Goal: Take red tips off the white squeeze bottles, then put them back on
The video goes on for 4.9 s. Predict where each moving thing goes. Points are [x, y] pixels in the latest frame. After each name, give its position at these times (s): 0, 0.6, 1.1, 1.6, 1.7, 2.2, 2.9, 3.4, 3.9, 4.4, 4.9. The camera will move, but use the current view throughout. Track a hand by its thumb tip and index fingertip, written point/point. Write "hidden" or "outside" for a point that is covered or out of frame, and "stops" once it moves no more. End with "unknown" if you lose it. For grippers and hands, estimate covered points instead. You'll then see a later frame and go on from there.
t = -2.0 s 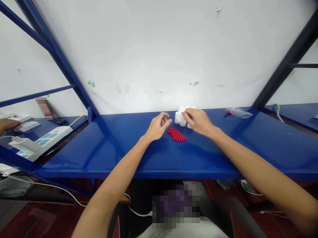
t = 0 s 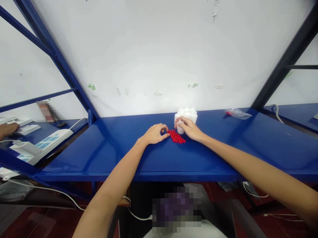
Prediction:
small white squeeze bottle: [180, 128] [187, 122] [184, 127] [182, 130] [182, 130] [180, 129] [160, 123] hidden hidden hidden [157, 124]
red bottle tip: hidden hidden hidden [175, 126] [177, 125] [167, 123] [156, 121] hidden hidden hidden [156, 120]
left hand: [170, 134]/[168, 132] [169, 135]/[167, 133] [169, 134]/[168, 135] [177, 126]/[177, 127] [178, 128]/[178, 128] [177, 128]/[178, 128] [158, 121]/[158, 122] [165, 122]/[162, 123] [177, 125]/[175, 125] [177, 128]/[177, 128] [178, 129]/[179, 128]
right hand: [178, 124]/[176, 124] [178, 122]/[185, 126] [183, 126]/[180, 126] [179, 126]/[180, 135] [178, 123]/[181, 134] [175, 125]/[180, 134] [180, 125]/[179, 132] stops

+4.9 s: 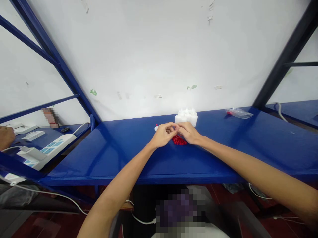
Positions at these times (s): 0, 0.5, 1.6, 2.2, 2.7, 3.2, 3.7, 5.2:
small white squeeze bottle: [180, 132] [157, 124] hidden hidden hidden hidden hidden hidden
small white squeeze bottle: hidden hidden hidden hidden hidden [180, 132] [180, 131] [158, 122]
left hand: [179, 131]/[179, 129] [155, 120]/[155, 121] [169, 134]/[175, 133] [169, 134]/[171, 134] [167, 133]/[169, 134] [176, 128]/[178, 128] [180, 130]/[181, 129] [155, 119]/[155, 119]
right hand: [176, 127]/[179, 134] [185, 121]/[185, 126] [179, 124]/[182, 131] [178, 125]/[182, 131] [178, 124]/[182, 132] [176, 126]/[180, 135] [176, 127]/[180, 133] [179, 126]/[180, 129]

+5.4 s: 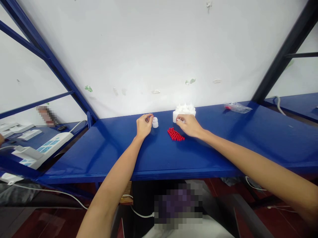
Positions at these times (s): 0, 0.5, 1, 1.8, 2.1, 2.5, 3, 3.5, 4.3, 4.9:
small white squeeze bottle: hidden [179, 122] [179, 124] [179, 125] [178, 123] [155, 114] [155, 119] stops
red bottle tip: hidden hidden [175, 121] [175, 123] [174, 121] [151, 112] [155, 114] stops
left hand: [153, 116]/[153, 116] [171, 120]/[168, 116] [176, 124]/[176, 122] [176, 126]/[174, 123] [176, 125]/[174, 124] [152, 110]/[150, 111] [156, 114]/[155, 113] [162, 119]/[162, 123] [166, 129]/[174, 127] [167, 128]/[175, 128]
right hand: [177, 122]/[178, 125] [174, 124]/[174, 123] [175, 126]/[175, 125] [172, 128]/[173, 127] [171, 127]/[172, 124] [177, 121]/[174, 118] [187, 103]/[186, 112] [184, 108]/[182, 106] [178, 115]/[178, 117] [175, 120]/[176, 117]

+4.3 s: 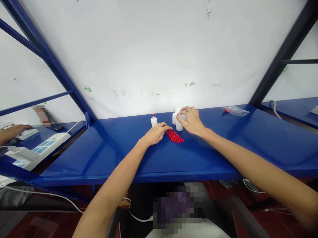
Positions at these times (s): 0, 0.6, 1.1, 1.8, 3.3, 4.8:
tall white squeeze bottle: [179, 124] [180, 126] [182, 126] [182, 123] [178, 127] [148, 122]
red bottle tip: hidden hidden hidden hidden [172, 127] [147, 113]
left hand: [165, 131]/[173, 129] [166, 130]/[174, 130] [166, 131]/[171, 131] [168, 131]/[172, 131] [171, 128]/[175, 127] [145, 115]/[148, 116]
right hand: [178, 116]/[178, 118] [175, 122]/[175, 119] [174, 119]/[177, 121] [177, 120]/[178, 125] [170, 126]/[174, 131] [175, 120]/[175, 128]

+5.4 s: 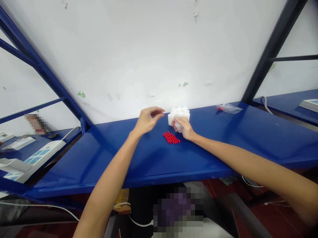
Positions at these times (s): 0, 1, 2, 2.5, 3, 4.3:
white squeeze bottle: [178, 126] [175, 127] [175, 127] [176, 130] [166, 119] [140, 120]
left hand: [162, 114]/[164, 112] [173, 124]/[175, 122] [166, 122]/[167, 121] [172, 126]/[173, 123] [162, 117]/[161, 117] [143, 118]/[142, 116]
right hand: [175, 119]/[173, 127] [173, 123]/[174, 130] [172, 121]/[173, 130] [171, 124]/[175, 133] [171, 119]/[170, 125] [172, 126]/[172, 129]

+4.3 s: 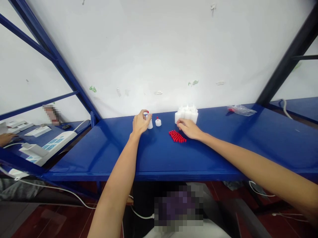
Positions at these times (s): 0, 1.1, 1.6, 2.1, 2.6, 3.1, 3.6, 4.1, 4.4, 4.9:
small white squeeze bottle: hidden hidden hidden hidden [181, 125] [180, 121] [158, 117] [159, 119] stops
red bottle tip: hidden hidden hidden [171, 131] [177, 122] [176, 121] [155, 115] [157, 116] stops
left hand: [151, 115]/[149, 113] [168, 134]/[173, 130] [171, 133]/[174, 131] [172, 132]/[172, 132] [180, 125]/[181, 124] [180, 123]/[179, 122] [156, 115]/[158, 115] [156, 117]/[159, 118] [157, 117]/[160, 115] [179, 125]/[183, 121]
right hand: [178, 124]/[178, 128] [179, 124]/[179, 130] [179, 124]/[179, 130] [181, 121]/[181, 129] [177, 122]/[178, 125] [177, 121]/[176, 122] stops

